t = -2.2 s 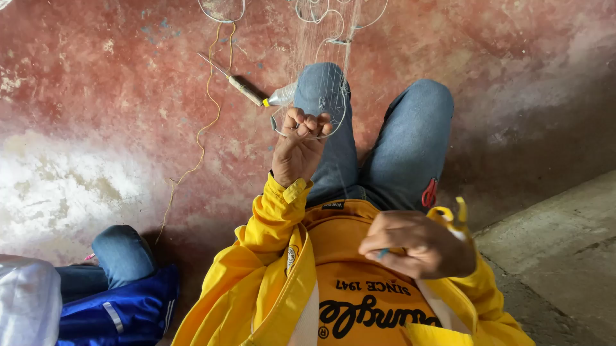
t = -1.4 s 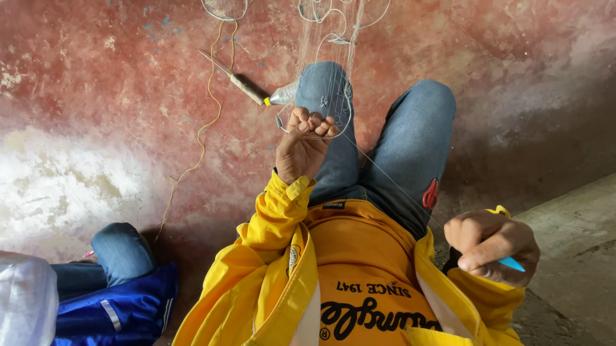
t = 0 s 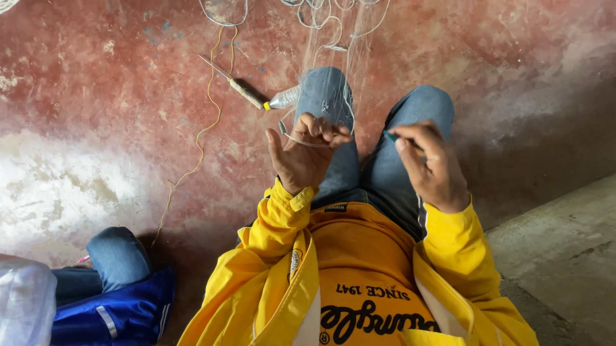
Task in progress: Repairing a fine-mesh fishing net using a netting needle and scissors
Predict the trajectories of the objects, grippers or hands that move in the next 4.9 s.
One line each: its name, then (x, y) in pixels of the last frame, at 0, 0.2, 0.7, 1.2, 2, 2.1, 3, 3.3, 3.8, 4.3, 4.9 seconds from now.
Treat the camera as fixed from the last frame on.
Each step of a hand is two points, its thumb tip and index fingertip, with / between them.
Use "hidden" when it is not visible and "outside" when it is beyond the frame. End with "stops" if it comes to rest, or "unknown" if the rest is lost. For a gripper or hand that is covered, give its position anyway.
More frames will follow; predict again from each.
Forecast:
fine-mesh fishing net with weighted cord: (332, 71) (336, 73) (345, 72) (336, 70) (328, 69) (329, 69) (336, 65) (332, 55) (334, 60) (342, 56) (342, 50)
blue netting needle: (393, 137) (380, 130) (357, 144) (399, 197) (591, 258) (607, 263) outside (450, 62) (364, 123) (354, 121) (362, 125)
left hand: (265, 133)/(314, 135) (257, 136)/(320, 139) (270, 129)/(335, 146) (280, 145)/(337, 130) (329, 128)/(330, 112) (331, 128)/(335, 110) (353, 117)/(346, 131) (325, 103)/(334, 129) (329, 104)/(340, 128) (338, 108)/(349, 129) (334, 102)/(344, 125)
right hand: (399, 142)/(391, 130) (378, 133)/(377, 123) (361, 154)/(360, 136) (392, 192)/(360, 202) (566, 278)/(545, 258) (581, 285)/(558, 266) (615, 210)/(585, 211) (461, 72)/(448, 63) (363, 122)/(356, 118) (355, 125)/(349, 110) (369, 122)/(357, 115)

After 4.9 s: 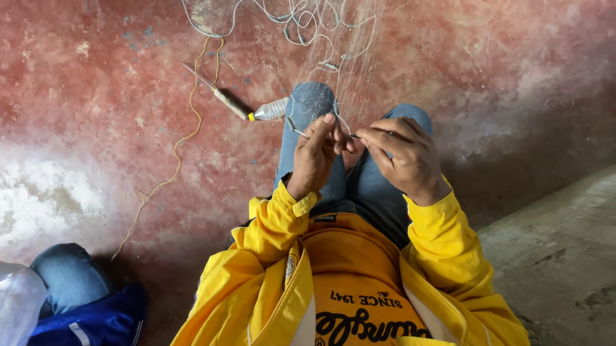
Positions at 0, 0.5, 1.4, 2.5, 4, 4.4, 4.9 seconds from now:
fine-mesh fishing net with weighted cord: (339, 67) (344, 68) (329, 68) (324, 69) (327, 83) (343, 89) (344, 90)
blue netting needle: (360, 137) (351, 132) (435, 227) (416, 304) (426, 212) (427, 235) (403, 181)
small red-handled scissors: (414, 207) (414, 207) (414, 207) (414, 207) (415, 208) (418, 225) (388, 176)
left hand: (330, 116)/(339, 138) (336, 120)/(344, 138) (318, 107)/(331, 114) (335, 112)/(336, 113) (327, 135)/(330, 137) (341, 141)/(346, 143) (334, 147)/(341, 150)
right hand: (366, 135)/(356, 128) (350, 136)/(347, 124) (416, 227)/(408, 227) (400, 305)/(379, 305) (413, 216)/(425, 206) (407, 244)/(414, 233) (382, 179)/(386, 165)

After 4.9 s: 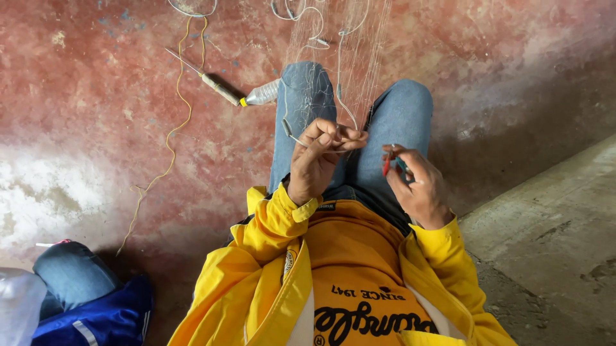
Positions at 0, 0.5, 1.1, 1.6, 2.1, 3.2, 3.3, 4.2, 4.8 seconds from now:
fine-mesh fishing net with weighted cord: (335, 71) (340, 63) (339, 60) (341, 60) (331, 63) (296, 67) (286, 68) (280, 70) (286, 71)
blue netting needle: (402, 166) (392, 140) (394, 135) (392, 136) (413, 156) (428, 204) (431, 214) (425, 202) (432, 195)
small red-handled scissors: (387, 161) (384, 144) (386, 139) (384, 139) (398, 147) (416, 195) (419, 204) (416, 198) (413, 191)
left hand: (328, 135)/(335, 137) (337, 139)/(346, 140) (338, 138)/(349, 138) (341, 138)/(352, 138) (326, 124)/(339, 123) (257, 133)/(264, 127) (248, 132)/(254, 125) (228, 140)/(233, 132) (237, 142)/(240, 136)
right hand: (380, 165)/(384, 150) (389, 145)/(390, 127) (394, 142)/(393, 122) (391, 141)/(390, 123) (383, 161)/(397, 137) (413, 214)/(414, 182) (417, 221)/(416, 191) (412, 211)/(416, 185) (414, 202)/(419, 183)

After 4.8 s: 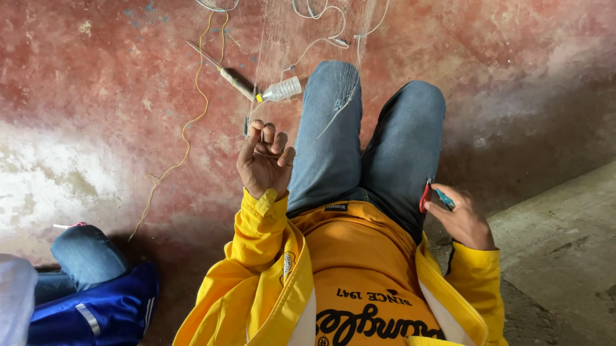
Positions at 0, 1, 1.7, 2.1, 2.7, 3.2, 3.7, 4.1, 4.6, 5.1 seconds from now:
fine-mesh fishing net with weighted cord: (308, 65) (319, 60) (362, 77) (366, 76) (355, 71) (367, 69) (364, 68) (338, 58) (334, 64) (346, 63)
blue netting needle: (445, 199) (388, 98) (416, 160) (410, 177) (411, 176) (402, 174) (390, 169) (394, 142) (381, 109) (386, 129)
small red-handled scissors: (425, 194) hidden hidden hidden hidden hidden (425, 172) stops
left hand: (255, 134)/(259, 127) (282, 150)/(287, 146) (312, 142)/(326, 118) (317, 160)/(348, 131) (310, 130)/(317, 127) (295, 136)/(297, 140) (377, 136)/(377, 118) (332, 121)/(333, 118) (328, 125)/(332, 121) (323, 123)/(328, 131)
right hand: (427, 205)/(433, 187) (383, 76)/(375, 77) (414, 147)/(410, 141) (406, 165)/(402, 155) (412, 166)/(406, 151) (400, 170)/(388, 148) (381, 175)/(373, 144) (382, 148)/(367, 126) (363, 116)/(352, 114) (371, 134)/(367, 131)

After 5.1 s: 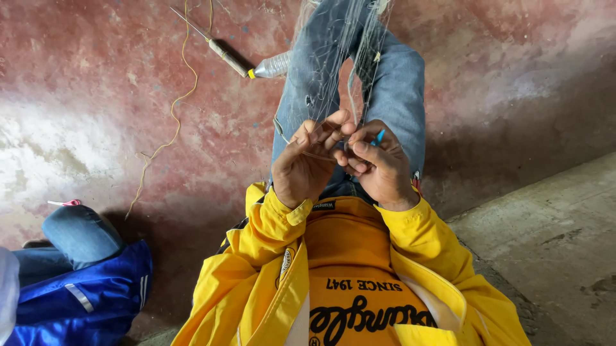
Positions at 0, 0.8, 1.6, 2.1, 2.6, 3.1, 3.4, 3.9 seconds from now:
fine-mesh fishing net with weighted cord: (335, 67) (336, 71) (320, 77) (314, 80) (318, 79) (306, 80) (308, 82) (313, 80)
blue netting needle: (377, 139) (378, 121) (380, 148) (426, 193) (432, 193) (427, 220) (421, 208) hidden
small red-handled scissors: (417, 183) hidden hidden (417, 185) (417, 190) (418, 208) (412, 198) (371, 142)
left hand: (307, 136)/(313, 144) (326, 150)/(334, 153) (300, 138)/(306, 142) (304, 138)/(302, 133) (293, 138)/(294, 130) (278, 140)/(288, 132) (280, 145)/(298, 135) (284, 154)/(306, 143)
right hand: (361, 145)/(357, 140) (360, 121)/(346, 115) (356, 150)/(353, 149) (410, 195)/(419, 183) (415, 202)/(426, 182) (410, 224)/(413, 208) (407, 217)/(404, 193) (371, 149)/(377, 122)

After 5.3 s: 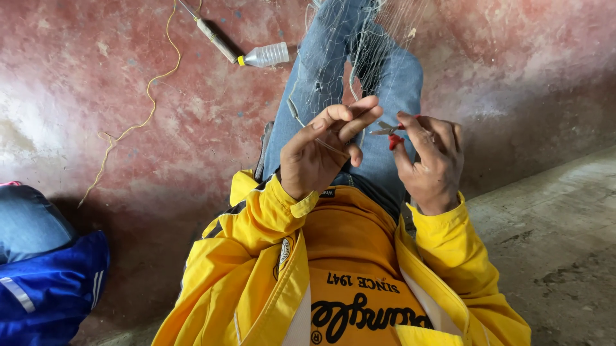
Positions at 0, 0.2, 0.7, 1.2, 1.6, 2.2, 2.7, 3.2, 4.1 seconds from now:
fine-mesh fishing net with weighted cord: (351, 62) (360, 60) (359, 59) (359, 59) (339, 56) (327, 51) (337, 57) (338, 57) (350, 57)
blue netting needle: hidden hidden hidden hidden (426, 156) (418, 203) (401, 205) (377, 181) (382, 173)
small red-handled scissors: (393, 133) (389, 129) (388, 126) (394, 122) (420, 144) (406, 191) (386, 196) (358, 170) (362, 160)
left hand: (323, 124)/(350, 119) (325, 123)/(356, 119) (343, 132)/(364, 126) (354, 137)/(371, 133) (327, 118)/(340, 112) (270, 115)/(295, 108) (337, 114)/(319, 104) (338, 113)/(324, 110) (346, 118)/(331, 115)
right hand: (397, 132)/(398, 111) (400, 128)/(403, 109) (403, 119)/(404, 103) (400, 115)/(399, 103) (398, 151)/(410, 133) (406, 206)/(409, 178) (385, 225)/(377, 185) (361, 199)/(350, 158) (365, 187)/(356, 147)

